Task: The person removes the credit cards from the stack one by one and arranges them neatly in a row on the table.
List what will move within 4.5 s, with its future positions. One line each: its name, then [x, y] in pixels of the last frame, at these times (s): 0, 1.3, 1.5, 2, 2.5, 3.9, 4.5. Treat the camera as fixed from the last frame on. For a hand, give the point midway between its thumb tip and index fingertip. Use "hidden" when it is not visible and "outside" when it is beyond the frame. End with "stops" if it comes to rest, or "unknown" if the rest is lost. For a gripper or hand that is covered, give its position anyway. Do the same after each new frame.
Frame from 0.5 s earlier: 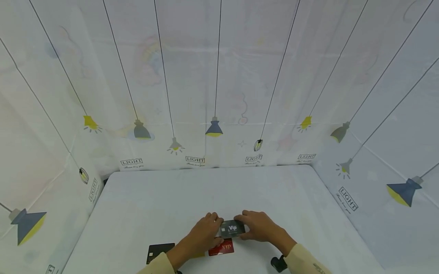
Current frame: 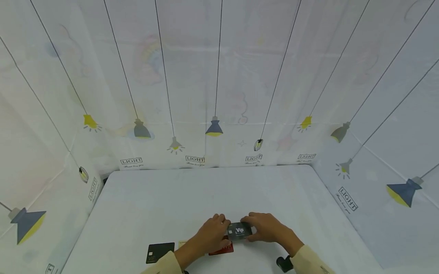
dark gray VIP card: [239, 230] [248, 238] [249, 239] stops
left hand: [236, 231] [243, 239] [243, 240] [244, 240] [243, 240] [241, 237] [220, 230]
right hand: [249, 230] [257, 236] [258, 237] [258, 238] [258, 238] [257, 237] [255, 230]

